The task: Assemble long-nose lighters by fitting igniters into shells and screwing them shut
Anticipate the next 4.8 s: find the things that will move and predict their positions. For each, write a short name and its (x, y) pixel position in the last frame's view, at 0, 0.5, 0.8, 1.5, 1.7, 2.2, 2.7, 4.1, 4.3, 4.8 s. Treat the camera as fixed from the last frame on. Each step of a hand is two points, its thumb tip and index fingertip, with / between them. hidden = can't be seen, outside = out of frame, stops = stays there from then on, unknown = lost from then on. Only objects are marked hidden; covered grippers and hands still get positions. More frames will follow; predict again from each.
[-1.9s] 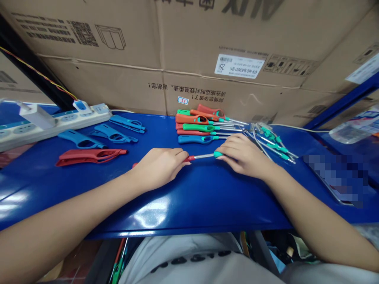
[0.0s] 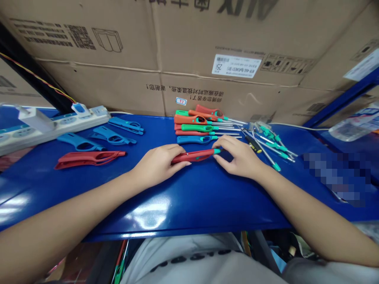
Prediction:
red lighter shell: (192, 157) (197, 156) (198, 155) (201, 159) (204, 160) (203, 159) (204, 160) (200, 162) (204, 163) (204, 170)
metal igniter tube with green collar: (218, 151) (225, 155) (224, 155) (257, 163) (257, 159) (254, 157) hidden (247, 164) (249, 165) (246, 163)
black and yellow screwdriver: (252, 142) (252, 142) (252, 142) (252, 142) (252, 142) (252, 142) (252, 142) (252, 131) (266, 121) (197, 140)
left hand: (190, 163)/(186, 159) (192, 161)/(192, 156) (191, 162)/(194, 156) (196, 171)/(199, 153) (196, 169)/(198, 154) (196, 171)/(201, 154) (192, 166)/(198, 159) (189, 166)/(194, 157) (187, 166)/(194, 159) (192, 177)/(196, 169)
right hand: (216, 156)/(214, 150) (216, 158)/(217, 157) (214, 159)/(213, 155) (211, 157)/(210, 159) (214, 154)/(212, 159) (212, 163)/(205, 156) (210, 167)/(209, 159) (255, 136)/(255, 130) (259, 121)/(261, 118) (198, 138)/(199, 136)

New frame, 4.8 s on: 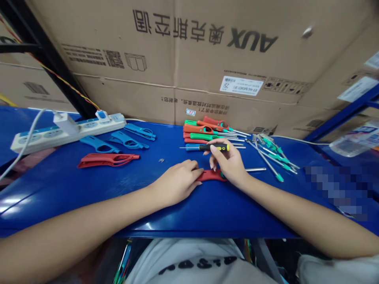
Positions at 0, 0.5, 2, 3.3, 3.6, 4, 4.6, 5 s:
metal igniter tube with green collar: (252, 170) (243, 168) (263, 166) (238, 172) stops
black and yellow screwdriver: (210, 148) (183, 145) (226, 141) (227, 151) (228, 156) (225, 160) (229, 155) (236, 151)
small metal screw: hidden hidden (196, 149) (201, 171) (205, 182) (208, 190) (208, 181) (205, 178)
left hand: (200, 182)/(203, 175) (200, 185)/(202, 178) (205, 174)/(204, 158) (207, 173)/(206, 179) (210, 185)/(209, 190) (212, 196)/(212, 197) (213, 187)/(211, 187) (209, 182)/(210, 179)
right hand: (209, 146)/(209, 144) (186, 138)/(189, 143) (238, 130)/(234, 137) (231, 137)/(235, 142) (230, 144)/(230, 149) (223, 149)/(225, 154) (232, 139)/(230, 145) (241, 132)/(239, 141)

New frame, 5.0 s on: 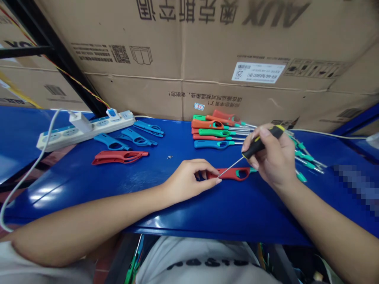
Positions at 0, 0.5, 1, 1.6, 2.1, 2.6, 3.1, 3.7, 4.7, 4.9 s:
metal igniter tube with green collar: (253, 170) (256, 169) (269, 168) (285, 168) (285, 167) (283, 168) (288, 169) hidden hidden hidden
black and yellow screwdriver: (253, 148) (247, 143) (245, 141) (237, 146) (237, 147) (235, 148) (223, 145) (225, 146) (234, 152) (231, 150)
left hand: (221, 181)/(221, 177) (221, 178)/(221, 179) (220, 189)/(219, 164) (216, 182)/(221, 169) (216, 183)/(220, 171) stops
right hand: (259, 127)/(257, 136) (249, 146)/(261, 112) (240, 143)/(258, 115) (230, 153)/(243, 124) (230, 156)/(242, 127) (227, 160)/(239, 129) (221, 156)/(217, 126) (231, 141)/(215, 125) (225, 153)/(223, 136) (242, 142)/(221, 129)

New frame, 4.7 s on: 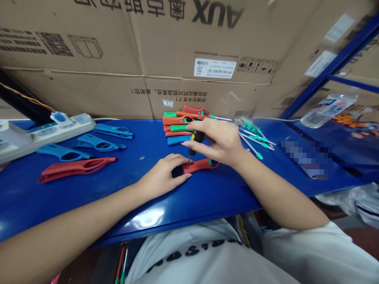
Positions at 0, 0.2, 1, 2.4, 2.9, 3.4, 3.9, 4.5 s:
right hand: (187, 145)/(184, 130) (199, 133)/(179, 123) (196, 138)/(180, 127) (186, 145)/(182, 129) (190, 143)/(186, 135) (195, 135)/(179, 124) (197, 134)/(176, 127) (186, 146)/(184, 133)

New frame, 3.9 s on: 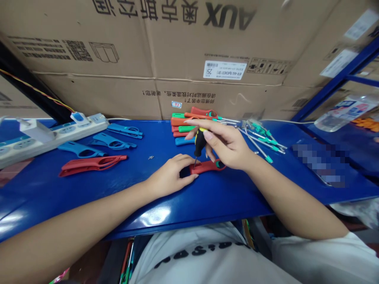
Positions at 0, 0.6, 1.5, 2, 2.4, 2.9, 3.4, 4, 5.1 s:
right hand: (207, 135)/(187, 128) (196, 147)/(194, 134) (204, 136)/(190, 128) (205, 133)/(187, 124) (206, 133)/(187, 121) (197, 143)/(191, 132) (193, 148)/(193, 137) (206, 134)/(188, 128) (198, 143)/(190, 133)

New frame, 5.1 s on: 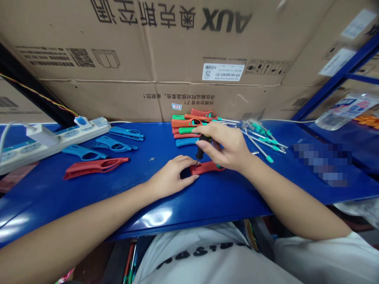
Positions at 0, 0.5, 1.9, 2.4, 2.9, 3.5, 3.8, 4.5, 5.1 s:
right hand: (198, 144)/(190, 135) (206, 136)/(188, 127) (198, 140)/(184, 135) (195, 145)/(193, 137) (198, 145)/(189, 136) (199, 138)/(185, 134) (202, 138)/(183, 128) (194, 153)/(190, 142) (205, 138)/(188, 136)

